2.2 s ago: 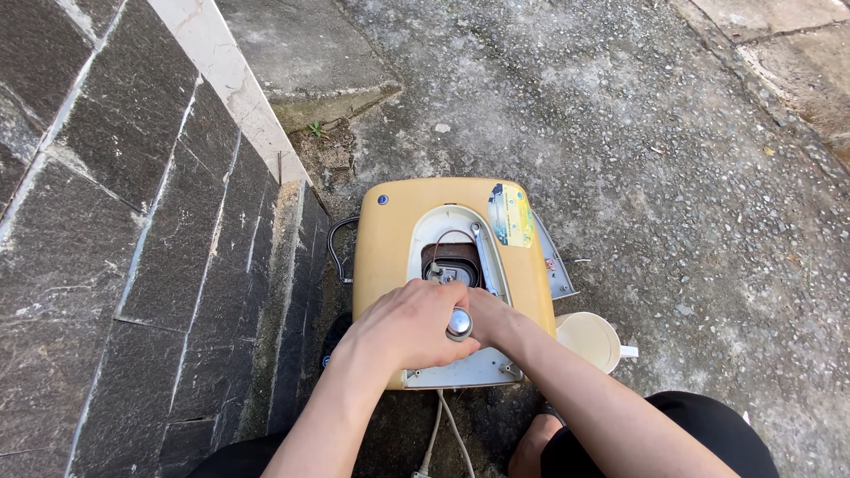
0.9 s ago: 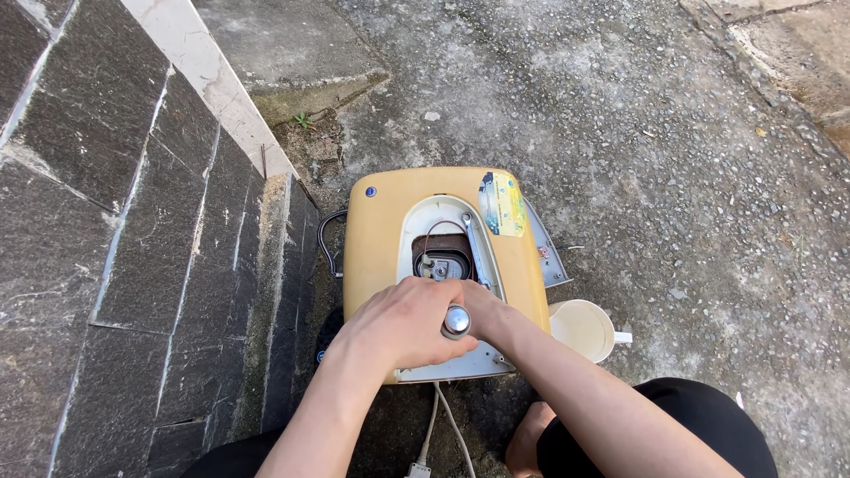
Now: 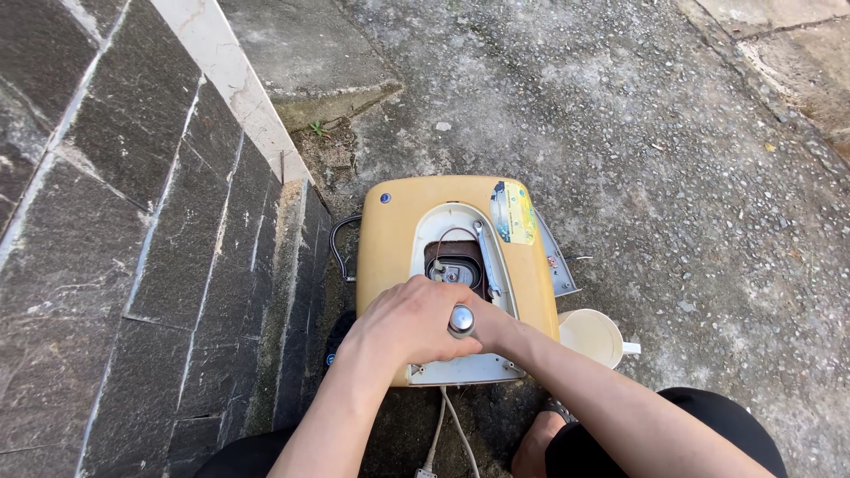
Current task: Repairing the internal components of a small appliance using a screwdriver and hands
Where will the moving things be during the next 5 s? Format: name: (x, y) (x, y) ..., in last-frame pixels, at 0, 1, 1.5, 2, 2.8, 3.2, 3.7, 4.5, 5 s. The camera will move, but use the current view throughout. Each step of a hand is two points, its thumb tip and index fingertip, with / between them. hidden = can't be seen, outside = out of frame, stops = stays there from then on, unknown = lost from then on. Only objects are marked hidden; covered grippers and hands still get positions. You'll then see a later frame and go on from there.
grey and blue screwdriver with metal cap: (461, 320) (439, 292) (448, 303) (439, 292) (436, 292) (435, 297) (437, 291) (429, 291) hidden
left hand: (473, 346)/(462, 319) (434, 319)/(437, 289) (453, 322)/(450, 294) (470, 296)/(429, 290) (451, 302)/(445, 296) (452, 306)/(445, 305) (455, 293)/(448, 296) (441, 297)/(437, 297) (438, 305)/(438, 304)
right hand: (459, 341)/(467, 324) (445, 326)/(455, 306) (442, 338)/(447, 323) (423, 340)/(433, 326) (422, 336)/(434, 321) (416, 336)/(430, 321) (423, 334)/(440, 321) (428, 326)/(445, 319) (448, 348)/(457, 332)

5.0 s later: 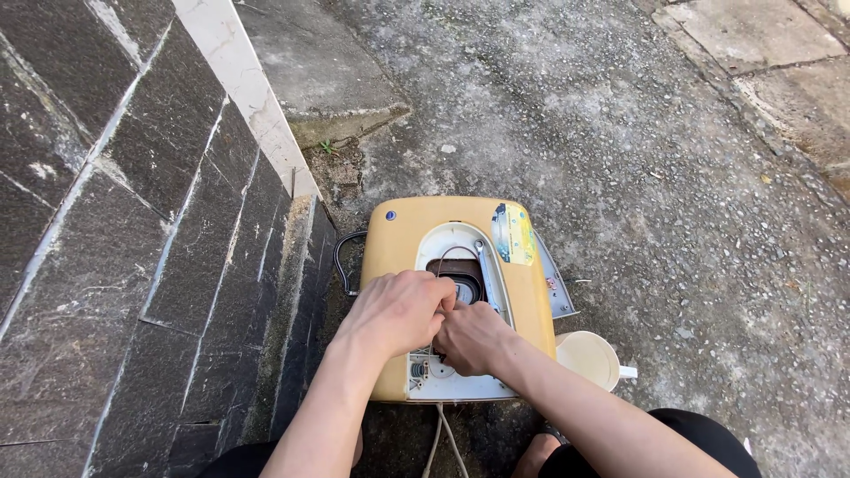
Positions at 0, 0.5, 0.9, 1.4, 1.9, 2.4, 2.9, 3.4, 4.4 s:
left hand: (439, 316)/(439, 315) (438, 315)/(440, 311) (439, 313)/(439, 311) (429, 311)/(439, 307) (432, 317)/(432, 316) (441, 311)/(445, 307) (447, 310)/(447, 307) (445, 312)/(449, 306) (459, 276)/(454, 269)
right hand: (446, 362)/(456, 346) (449, 369)/(459, 348) (441, 367)/(453, 365) (441, 373)/(442, 373) (441, 367)/(451, 363) (462, 395)/(464, 372) (472, 363)/(465, 326) (476, 360)/(466, 326) (448, 322)/(461, 311)

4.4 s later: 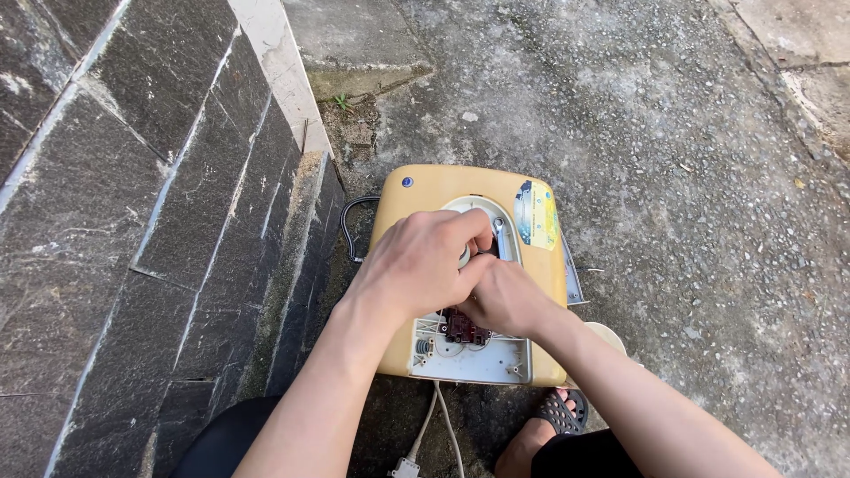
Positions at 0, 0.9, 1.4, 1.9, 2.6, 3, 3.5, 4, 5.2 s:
grey and blue screwdriver with metal cap: (464, 256) (488, 279) (454, 225) (461, 179) (483, 262) (452, 269) (446, 262) (449, 281) hidden
left hand: (483, 257)/(478, 249) (501, 277)/(494, 278) (495, 203)/(486, 202) (514, 191)/(495, 164) (493, 288)/(502, 243) (472, 282)/(478, 256) (463, 267)/(466, 247) (470, 303)/(477, 286) (482, 306)/(488, 304)
right hand: (458, 301)/(472, 291) (471, 306)/(480, 300) (476, 258)/(476, 265) (493, 236)/(508, 258) (466, 312)/(486, 320) (446, 323)/(450, 324) (443, 318)/(446, 317) (450, 319)/(454, 320) (455, 329)/(461, 317)

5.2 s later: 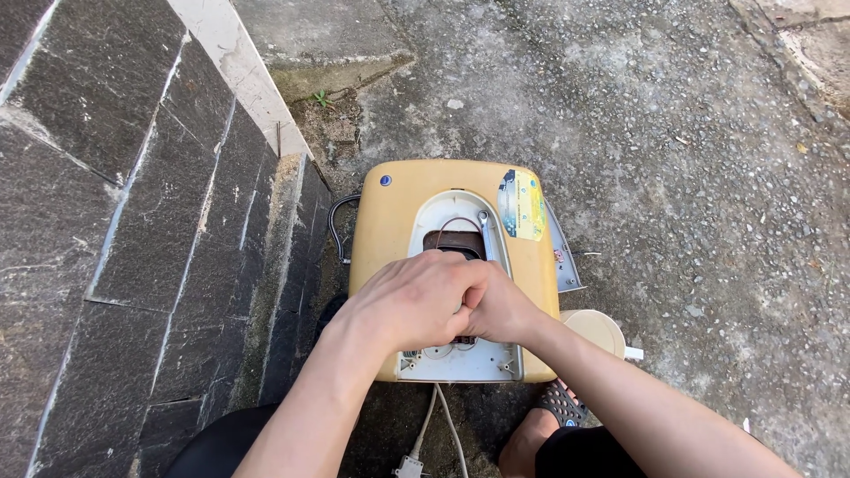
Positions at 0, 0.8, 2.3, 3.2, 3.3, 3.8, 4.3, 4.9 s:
grey and blue screwdriver with metal cap: hidden (449, 312) (453, 306) (460, 330) (450, 315) (443, 305) (432, 295) (420, 302)
left hand: (460, 309)/(466, 306) (465, 337)/(462, 319) (475, 335)/(464, 303) (470, 364)/(463, 337) (472, 353)/(466, 325) (464, 319)/(464, 304) (456, 308)/(441, 294) (435, 311)/(449, 297)
right hand: (442, 328)/(448, 316) (453, 334)/(455, 322) (447, 330)/(422, 312) (438, 346)/(436, 327) (434, 345)/(435, 323) (426, 343)/(436, 323) (428, 343)/(444, 308) (434, 326)/(454, 317)

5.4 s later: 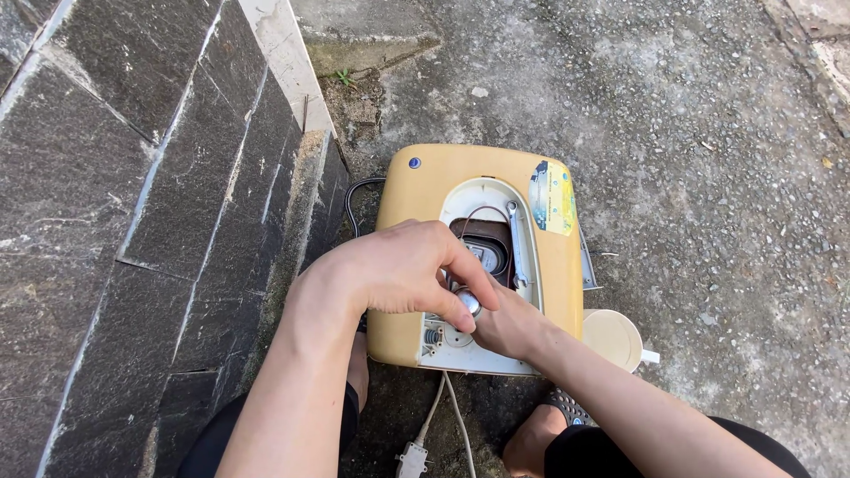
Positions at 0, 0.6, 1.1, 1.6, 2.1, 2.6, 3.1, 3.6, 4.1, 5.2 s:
grey and blue screwdriver with metal cap: (466, 304) (477, 304) (486, 310) (476, 304) (493, 310) (495, 302) (501, 303) (501, 294) stops
left hand: (472, 327)/(499, 302) (485, 330)/(501, 305) (498, 343)/(512, 312) (486, 336)/(497, 302) (500, 342)/(516, 310) (506, 332)/(515, 296) (512, 331)/(520, 297) (515, 318)/(517, 282) (513, 320)/(516, 285) (514, 319)/(520, 290)
right hand: (451, 320)/(450, 302) (429, 349)/(440, 297) (432, 323)/(441, 300) (421, 328)/(433, 314) (439, 311)/(452, 294) (441, 309)/(446, 291) (445, 304)/(455, 294) (445, 317)/(458, 302) (443, 320)/(451, 301) (445, 312)/(455, 298)

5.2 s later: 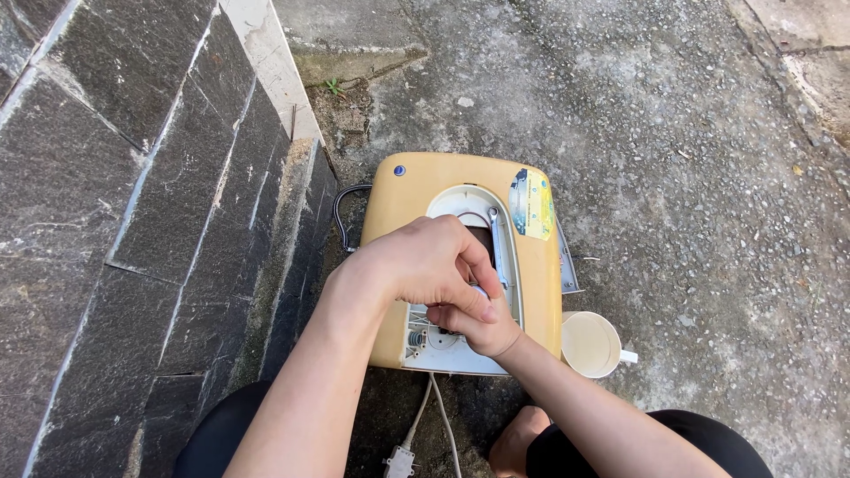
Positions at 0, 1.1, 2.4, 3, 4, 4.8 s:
grey and blue screwdriver with metal cap: (478, 295) (464, 303) (449, 309) (452, 310) hidden hidden
left hand: (491, 317)/(497, 290) (476, 328)/(483, 298) (477, 300)/(475, 300) (467, 315)/(479, 299) (496, 293)/(482, 287) (558, 299)/(526, 296)
right hand: (429, 314)/(439, 300) (408, 316)/(417, 311) (405, 332)/(423, 325) (403, 314)/(421, 307) (448, 322)/(444, 314) (477, 320)/(475, 313)

